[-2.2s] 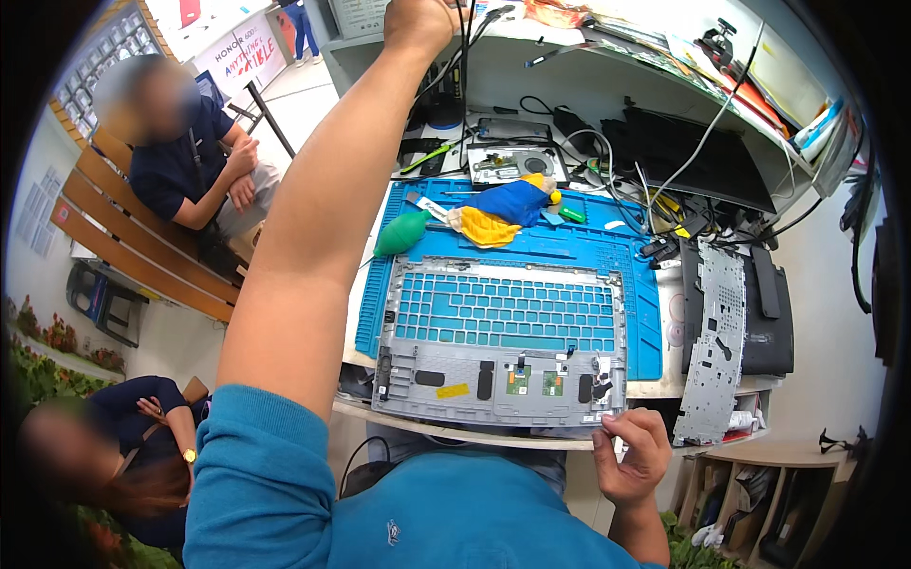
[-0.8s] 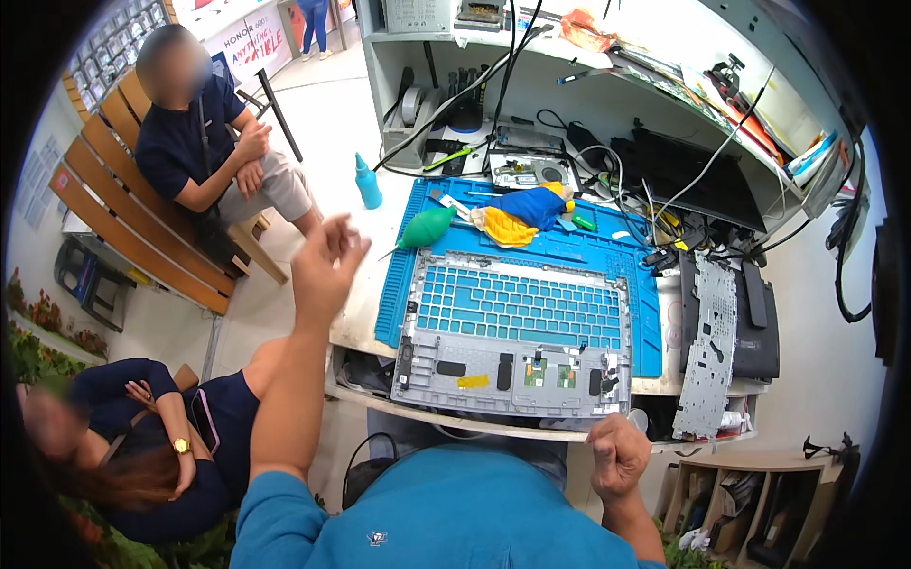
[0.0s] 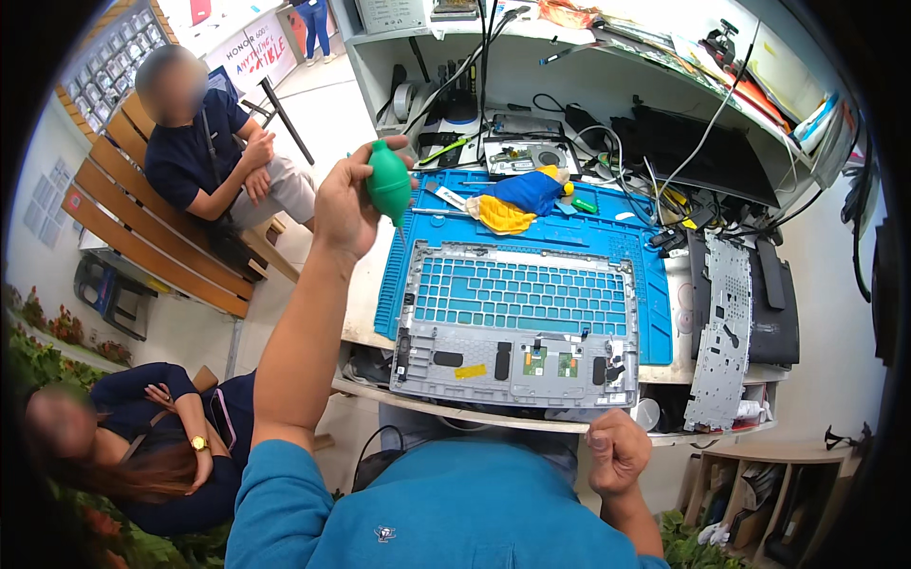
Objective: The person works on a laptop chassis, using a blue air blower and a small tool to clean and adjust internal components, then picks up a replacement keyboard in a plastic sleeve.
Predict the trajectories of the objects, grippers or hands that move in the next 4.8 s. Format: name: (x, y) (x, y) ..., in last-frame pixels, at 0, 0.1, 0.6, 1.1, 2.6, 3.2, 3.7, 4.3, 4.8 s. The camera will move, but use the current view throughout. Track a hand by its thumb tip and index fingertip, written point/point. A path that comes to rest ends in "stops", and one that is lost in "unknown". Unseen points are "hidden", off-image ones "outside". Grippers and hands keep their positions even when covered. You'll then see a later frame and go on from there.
green rubber air blower: (389, 182) (419, 196) (481, 344) (483, 352) (588, 253) (623, 229) (612, 230) stops
left hand: (379, 157)/(408, 145) (427, 181)/(454, 176) (496, 344)/(483, 339) (492, 343)/(475, 343) (599, 275)/(605, 242) (612, 241)/(639, 207) (461, 378)/(455, 297) (475, 367)/(466, 277) (482, 427)/(482, 326)
right hand: (588, 432)/(594, 445) (572, 437)/(581, 446) (592, 445)/(596, 457) (582, 444)/(590, 453) (568, 425)/(580, 419) (587, 426)/(593, 420) (561, 421)/(539, 418) (570, 408)/(541, 421) (569, 407)/(542, 423)

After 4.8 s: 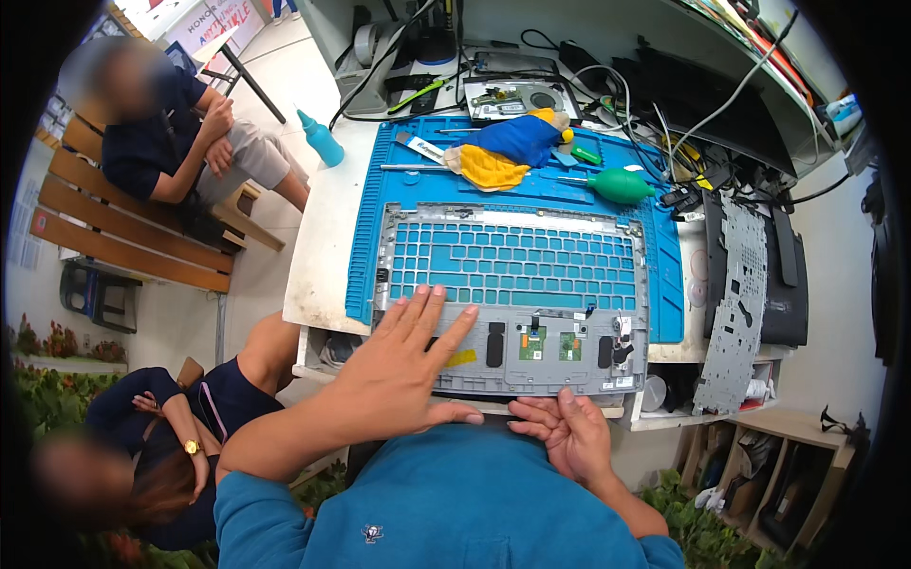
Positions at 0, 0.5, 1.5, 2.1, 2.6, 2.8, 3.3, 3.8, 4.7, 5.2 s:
left hand: (476, 419)/(472, 305) (480, 403)/(467, 291) (472, 408)/(474, 307) (510, 423)/(531, 318) (494, 442)/(509, 332) (472, 436)/(481, 323) (469, 429)/(480, 319) (489, 422)/(516, 323) (539, 319)/(547, 305) (539, 313)/(546, 306)
right hand: (571, 388)/(542, 404) (576, 388)/(539, 397) (569, 389)/(534, 394) (563, 389)/(524, 393) (565, 389)/(524, 397) (567, 390)/(527, 398) (565, 388)/(523, 395) (559, 398)/(562, 372) (573, 344)/(582, 315) (562, 332)/(572, 314)

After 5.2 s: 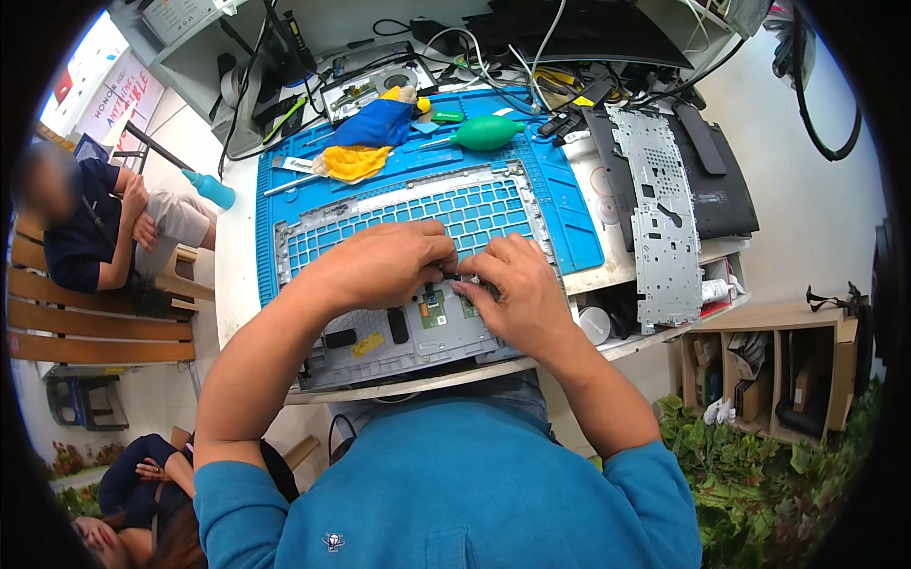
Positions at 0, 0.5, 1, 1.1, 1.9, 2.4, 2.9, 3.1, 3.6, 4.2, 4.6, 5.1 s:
left hand: (435, 281)/(441, 272) (431, 278)/(432, 269) (423, 292)/(429, 278) (421, 296)/(424, 281) (419, 345)/(434, 278) (412, 356)/(418, 280) (408, 356)/(412, 283) (406, 357)/(407, 288) (404, 361)/(403, 296) (399, 370)/(385, 297) (375, 373)/(347, 282) (338, 339)/(316, 276)
right hand: (464, 291)/(467, 271) (477, 289)/(472, 285) (481, 297)/(471, 290) (480, 300)/(470, 290) (478, 306)/(470, 293) (501, 281)/(498, 246) (493, 291)/(488, 262) (482, 309)/(474, 285) (505, 305)/(497, 290) (510, 303)/(512, 293) (555, 280)/(550, 264) (566, 282)/(560, 260)

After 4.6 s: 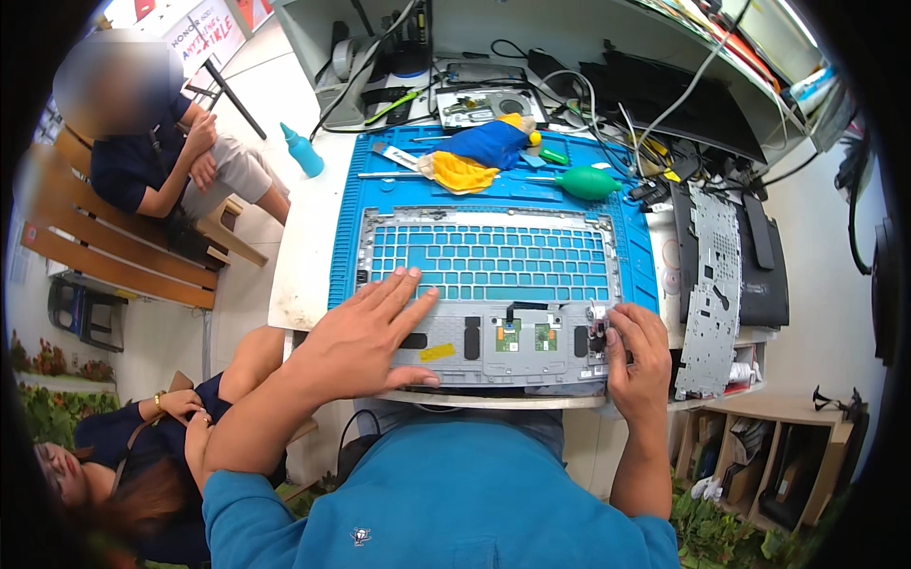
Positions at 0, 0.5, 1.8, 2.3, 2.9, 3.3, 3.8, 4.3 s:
green rubber air blower: (588, 184) (588, 184) (600, 187) (336, 127) (339, 175) (351, 183) (358, 179) (340, 232)
left hand: (434, 381)/(430, 287) (408, 340)/(401, 273) (592, 197)/(601, 168) (329, 71)/(347, 90) (344, 134)/(338, 154) (367, 156)/(362, 172) (380, 156)/(372, 173) (351, 184)/(341, 208)
right hand: (616, 334)/(615, 318) (624, 338)/(625, 316) (640, 369)/(645, 362) (628, 360)/(628, 350) (631, 367)/(633, 356) stops

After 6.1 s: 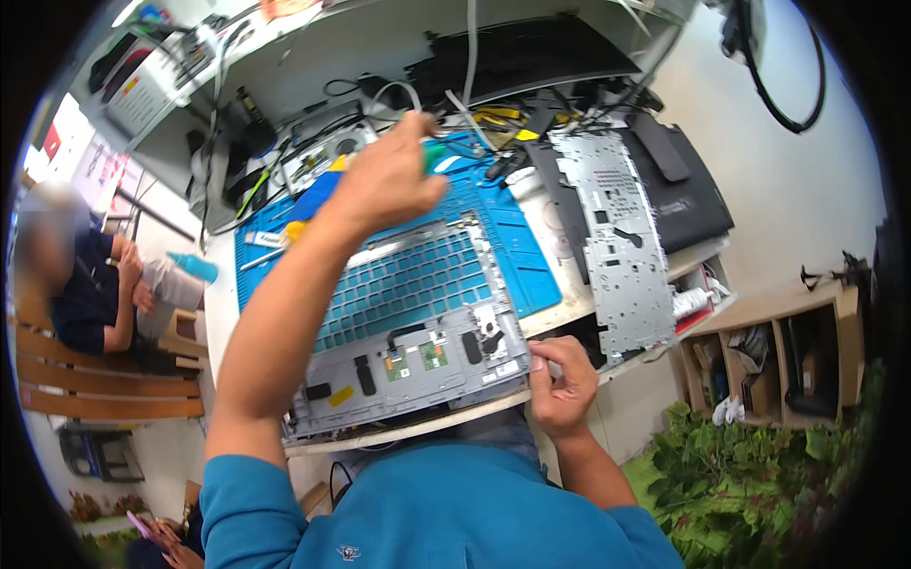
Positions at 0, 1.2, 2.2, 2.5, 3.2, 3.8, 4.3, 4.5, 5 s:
green rubber air blower: (430, 156) (306, 162) stops
replacement keyboard in plastic sleeve: hidden hidden hidden hidden hidden (685, 325) (746, 375) (738, 357) (706, 311)
left hand: (430, 174)/(424, 130) (576, 286)/(544, 250) (572, 231)/(583, 226) (570, 222)/(583, 222) (566, 214)/(581, 216) (568, 215)/(582, 219) (570, 232)/(579, 223) (572, 234)/(576, 229) (562, 249)/(548, 228)
right hand: (537, 357)/(534, 346) (692, 251)/(685, 241) (681, 226)/(677, 221) (681, 219)/(672, 218) (647, 228)/(657, 227) (704, 335)/(700, 302) (750, 435)/(761, 387) (745, 422)/(754, 370) (731, 372)/(736, 320)

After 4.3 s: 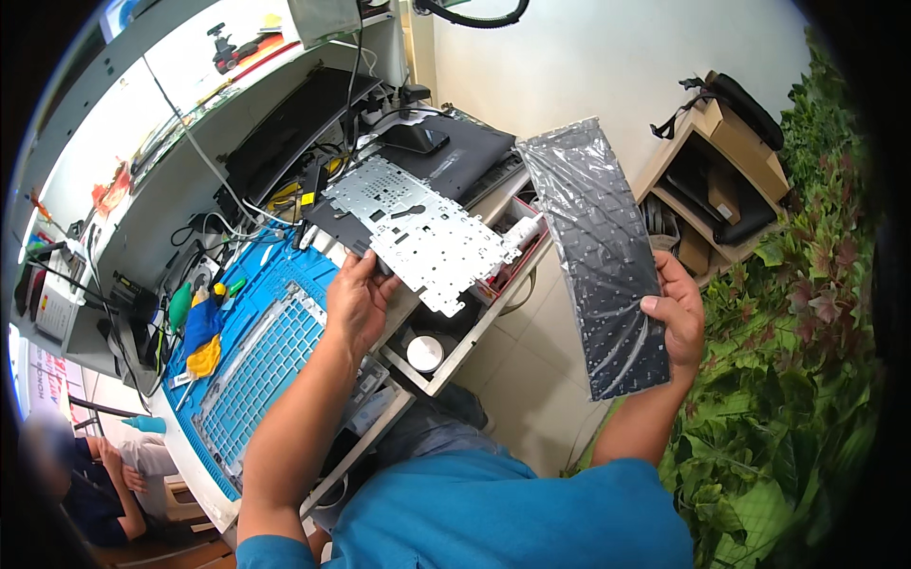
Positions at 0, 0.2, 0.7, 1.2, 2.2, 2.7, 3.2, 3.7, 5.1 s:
black laptop cover stacked with perforated metal plate: (411, 199) (406, 205) (372, 231) stops
replacement keyboard in plastic sleeve: (601, 256) (570, 248) (470, 236) (198, 319) (182, 395) (142, 419) (159, 381) (183, 375) (164, 388)
left hand: (370, 250)/(378, 238) (375, 250)/(383, 243) (327, 272)/(338, 260) (159, 315)/(177, 265) (157, 393)/(165, 330) (123, 418)/(109, 354) (123, 468)/(132, 393) (160, 422)/(160, 400) (107, 461)/(105, 348)
right hand: (650, 303)/(630, 255) (625, 297)/(601, 246) (534, 268)/(512, 221) (229, 360)/(219, 311) (233, 437)/(228, 391) (249, 454)/(247, 434) (243, 336)/(227, 327) (265, 333)/(251, 320) (134, 329)/(128, 325)

